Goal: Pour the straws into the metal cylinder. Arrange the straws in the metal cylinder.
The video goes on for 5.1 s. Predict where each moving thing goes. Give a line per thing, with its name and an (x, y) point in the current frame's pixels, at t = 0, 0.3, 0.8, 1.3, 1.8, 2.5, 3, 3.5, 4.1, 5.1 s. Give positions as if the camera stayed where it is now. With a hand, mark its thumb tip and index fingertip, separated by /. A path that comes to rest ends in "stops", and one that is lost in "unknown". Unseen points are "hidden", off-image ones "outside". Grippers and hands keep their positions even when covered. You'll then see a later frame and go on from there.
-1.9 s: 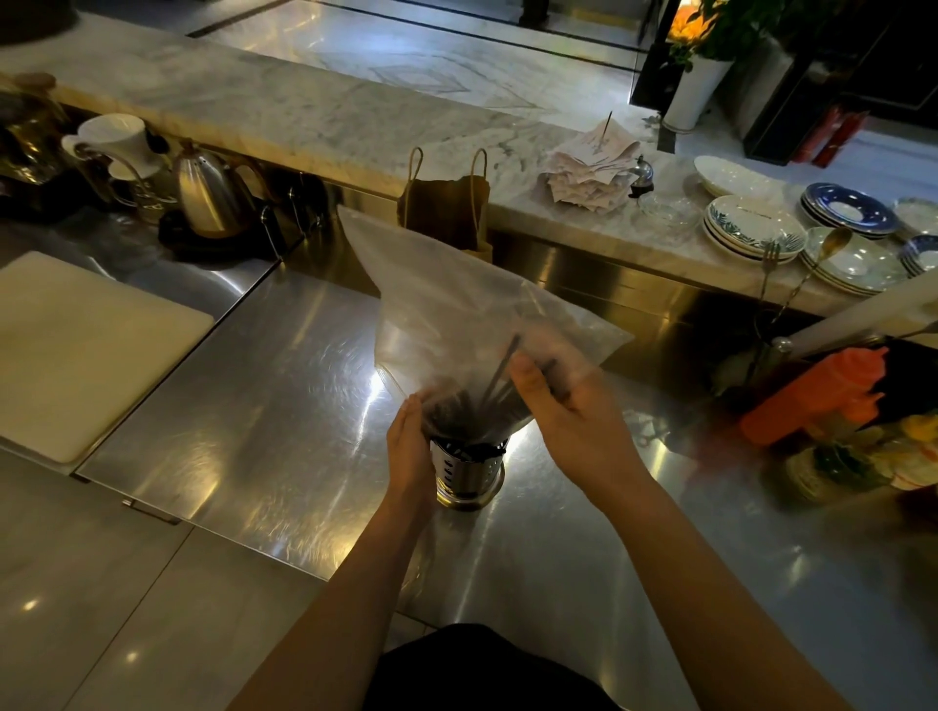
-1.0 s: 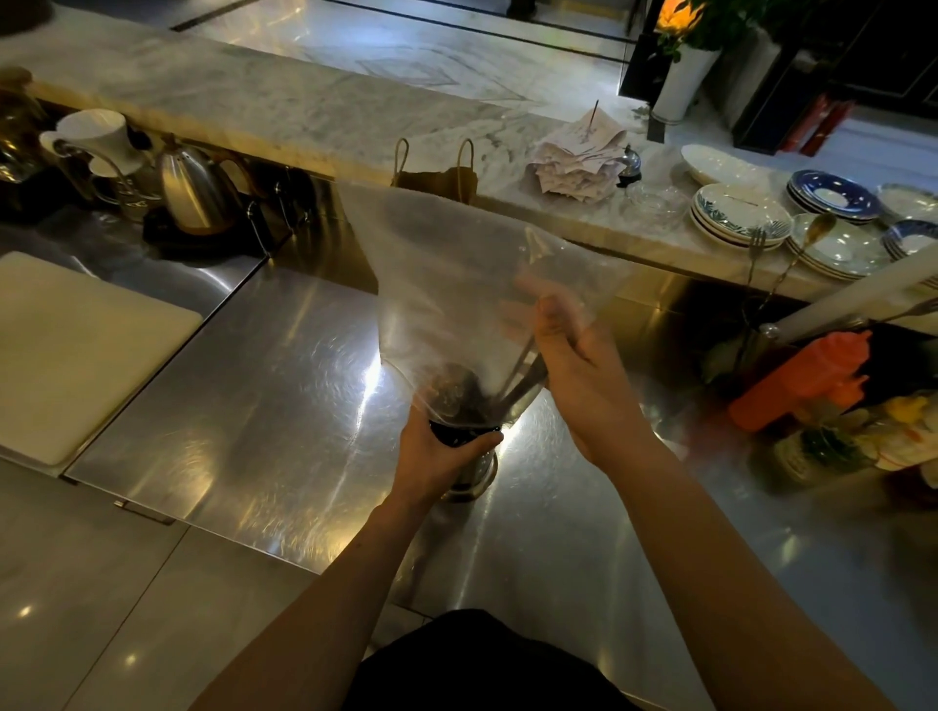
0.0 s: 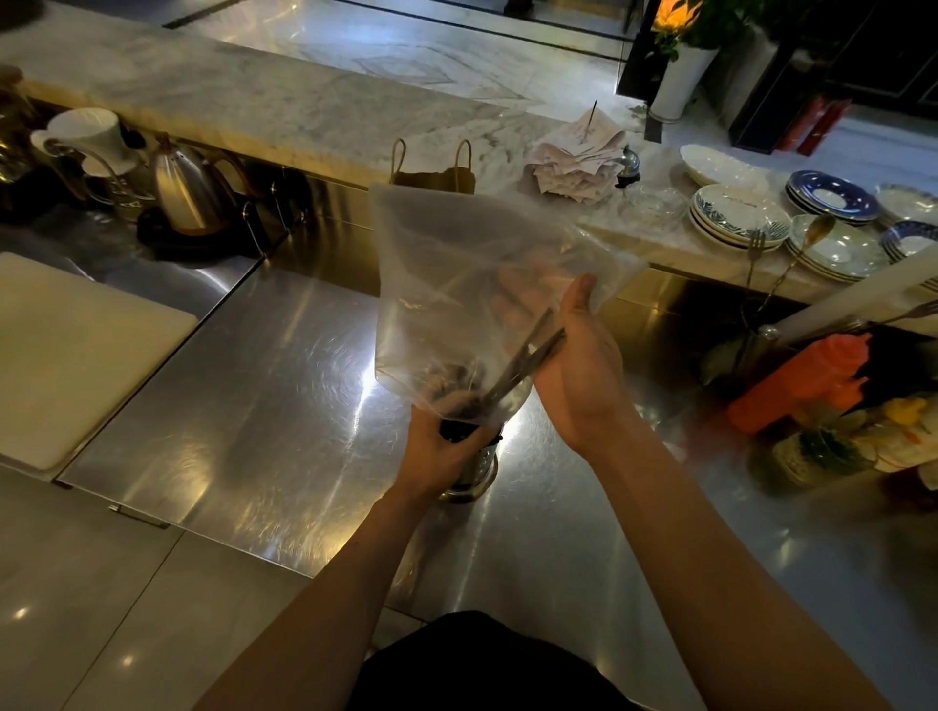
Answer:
clear plastic bag: (484, 290) (492, 262) (486, 268) (518, 254) (567, 234) (614, 277) (622, 372) (591, 459) (599, 449) (599, 449)
bunch of black straws: (476, 403) (473, 405) (469, 412) (468, 408) (479, 406) (476, 408) (477, 412) (472, 413) (472, 413) (450, 385)
left hand: (499, 420)/(501, 390) (497, 417)/(487, 379) (483, 415)/(472, 384) (499, 425)/(456, 376) (512, 411)/(501, 396) (495, 405)/(488, 389) (514, 443)/(456, 384) (493, 452)/(430, 394) (475, 446)/(429, 393) (446, 385)/(454, 367)
right hand: (577, 277)/(528, 272) (590, 260)/(530, 253) (575, 271)/(530, 259) (633, 259)/(585, 242) (705, 259)/(634, 232) (735, 313)/(674, 285) (694, 434)/(660, 406) (641, 474)/(609, 484) (529, 458)/(530, 433) (452, 411)/(473, 370)

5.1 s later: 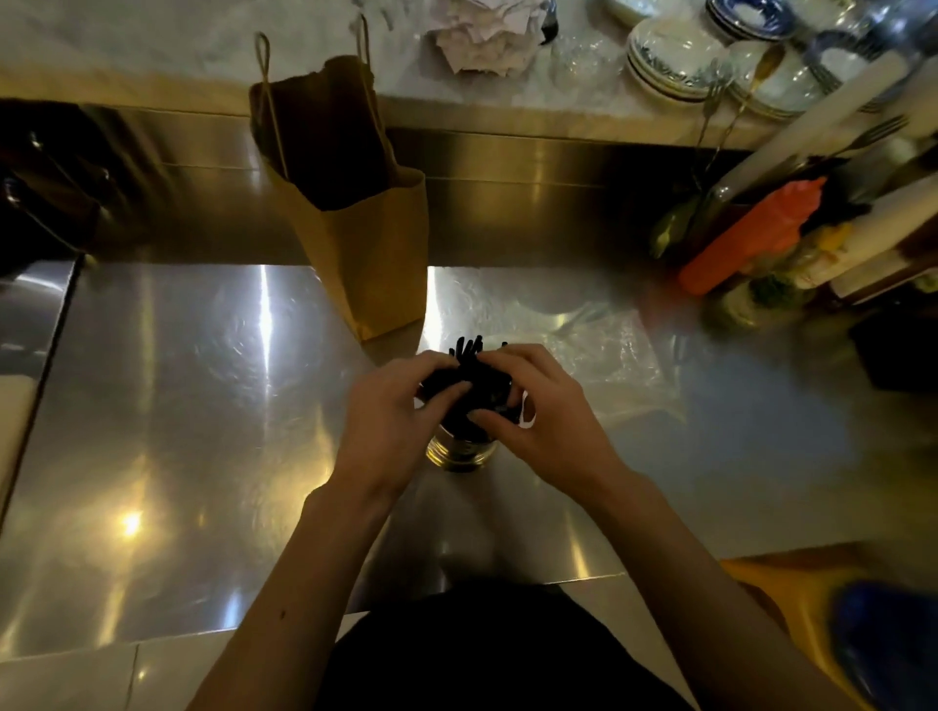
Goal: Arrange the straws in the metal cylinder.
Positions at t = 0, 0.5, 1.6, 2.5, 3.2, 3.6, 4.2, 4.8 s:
bunch of black straws: (467, 386) (464, 356) (525, 299) (395, 393) (393, 367) (378, 373) (438, 411) (387, 331)
left hand: (461, 386)/(465, 362) (484, 330)/(476, 308) (577, 277)/(550, 226) (380, 301)/(398, 288) (368, 273)/(380, 268) (356, 281)/(373, 275) (451, 319)/(474, 320) (347, 258)/(354, 230)
right hand: (477, 412)/(483, 354) (455, 386)/(452, 342) (503, 308)/(479, 280) (382, 388)/(379, 381) (397, 352)/(375, 368) (449, 320)/(408, 338) (447, 273)/(414, 270) (481, 340)/(424, 353)

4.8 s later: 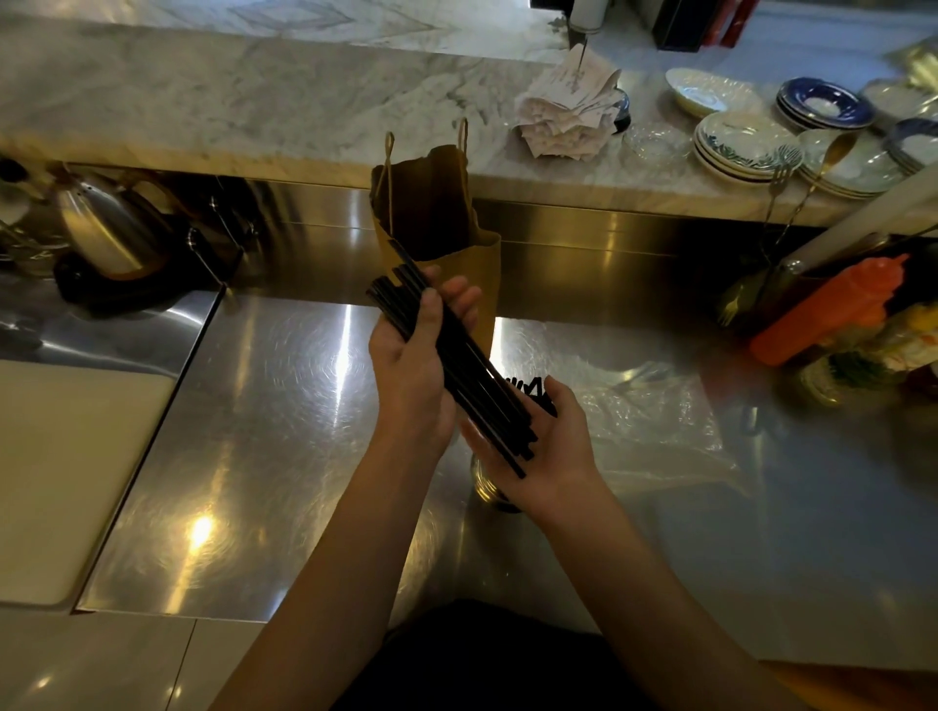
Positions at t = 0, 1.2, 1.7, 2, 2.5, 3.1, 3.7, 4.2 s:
bunch of black straws: (456, 359) (475, 372) (477, 374) (477, 380) (488, 379) (482, 377) (483, 380) (489, 374)
left hand: (432, 296)/(441, 275) (481, 324)/(500, 305) (466, 323)/(488, 302) (464, 327)/(493, 309) (459, 313)/(475, 280) (456, 305)/(453, 264) (441, 311)/(438, 272) (448, 311)/(467, 285)
right hand: (536, 377)/(485, 385) (481, 389)/(461, 431) (486, 390)/(462, 425) (481, 399)/(458, 423) (494, 386)/(468, 412) (487, 392)/(456, 413) (490, 389)/(462, 414) (492, 385)/(470, 418)

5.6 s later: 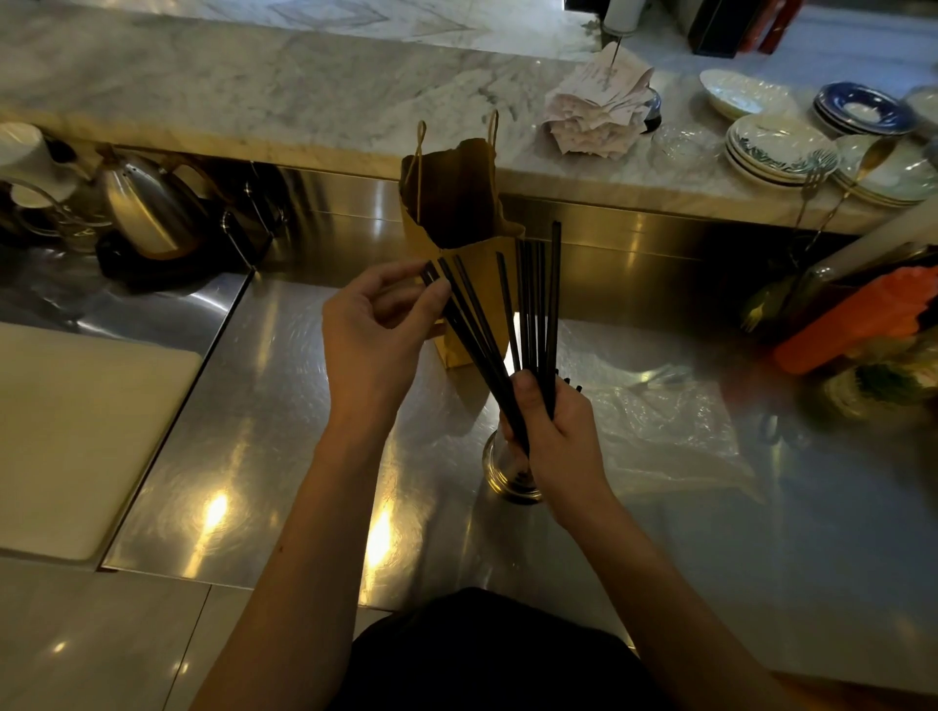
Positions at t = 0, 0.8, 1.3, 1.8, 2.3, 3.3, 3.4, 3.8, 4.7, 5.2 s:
bunch of black straws: (516, 356) (514, 358) (517, 358) (511, 359) (504, 349) (603, 311) (598, 315) (591, 300) (576, 309) (479, 322)
left hand: (441, 285)/(427, 262) (437, 286)/(424, 275) (444, 288)/(423, 272) (432, 283)/(437, 266) (426, 270)/(437, 263) (483, 399)/(485, 385) (498, 403)/(498, 390) (531, 388)/(531, 382) (626, 266)/(591, 328) (507, 265)/(501, 302)
right hand: (522, 372)/(504, 404) (521, 375)/(503, 404) (522, 376)/(504, 405) (514, 375)/(502, 412) (509, 372)/(501, 410) (571, 300)/(561, 335) (553, 305)/(555, 330) (556, 313)/(547, 353) (516, 359)/(524, 351) (578, 361)/(578, 342)

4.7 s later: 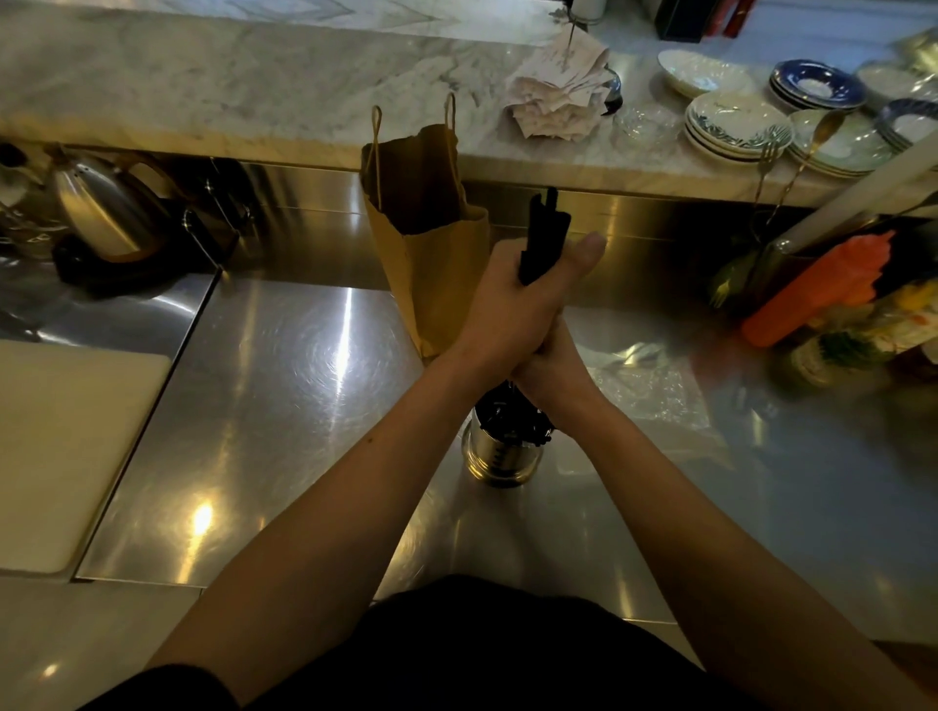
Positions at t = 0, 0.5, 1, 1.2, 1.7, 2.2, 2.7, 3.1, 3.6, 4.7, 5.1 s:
bunch of black straws: (535, 286) (439, 304) (463, 311) (486, 303) (503, 334) (527, 368) (534, 383) (545, 391) (532, 383) (536, 384) (545, 389)
left hand: (579, 238)/(548, 303) (465, 246)/(460, 282) (485, 255)/(486, 300) (512, 244)/(515, 295) (520, 275)/(523, 321) (566, 348)/(549, 323) (550, 387)/(537, 348) (547, 359)/(553, 318) (487, 361)/(485, 331) (527, 423)/(528, 386) (511, 388)/(520, 376)
right hand: (482, 340)/(487, 331) (542, 339)/(542, 320) (551, 369)/(551, 359) (550, 377)/(551, 365) (535, 390)/(537, 375) (559, 378)/(557, 350) (555, 375)/(547, 347) (572, 377)/(563, 356) (565, 371)/(559, 364) (559, 395)/(568, 357) (565, 403)/(604, 354)

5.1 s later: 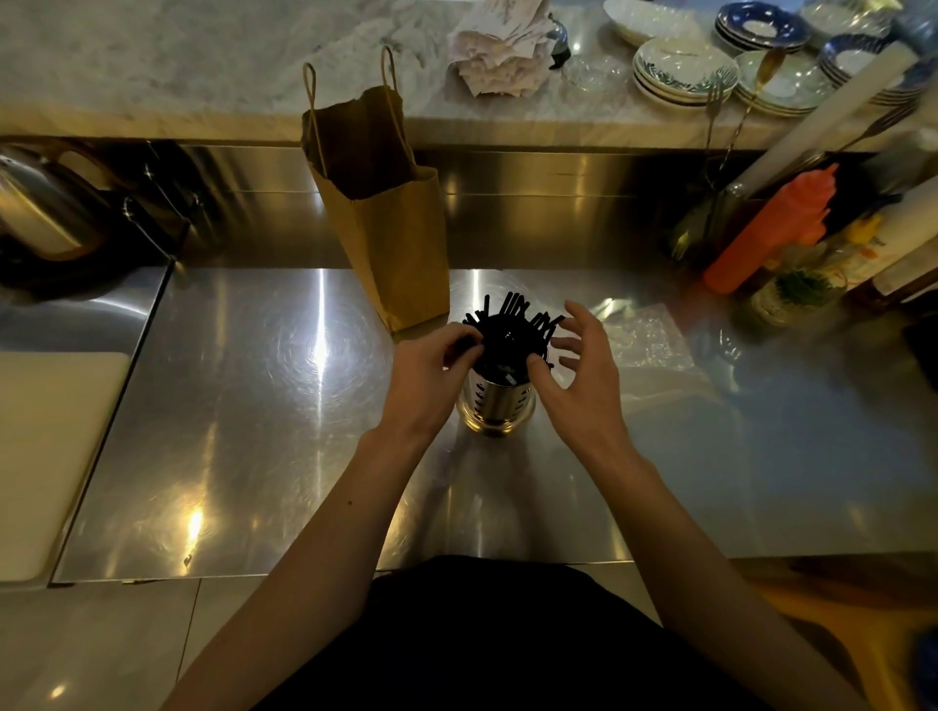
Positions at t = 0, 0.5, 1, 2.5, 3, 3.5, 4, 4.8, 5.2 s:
bunch of black straws: (509, 344) (459, 290) (468, 288) (457, 329) (467, 333) (471, 341) (479, 329) (543, 307) (581, 246)
left hand: (475, 347)/(482, 334) (430, 230)/(433, 191) (434, 223)/(434, 186) (425, 259)/(425, 221) (444, 271)/(445, 236) (446, 272)/(425, 240) (438, 256)/(434, 236) (312, 267)/(311, 261) (460, 318)/(462, 315)
right hand: (529, 356)/(563, 304) (497, 303)/(516, 251) (501, 284)/(487, 298) (451, 312)/(428, 337) (466, 322)/(444, 346) (469, 325)/(445, 348) (476, 324)/(457, 344) (540, 260)/(505, 287) (559, 226)/(527, 251)

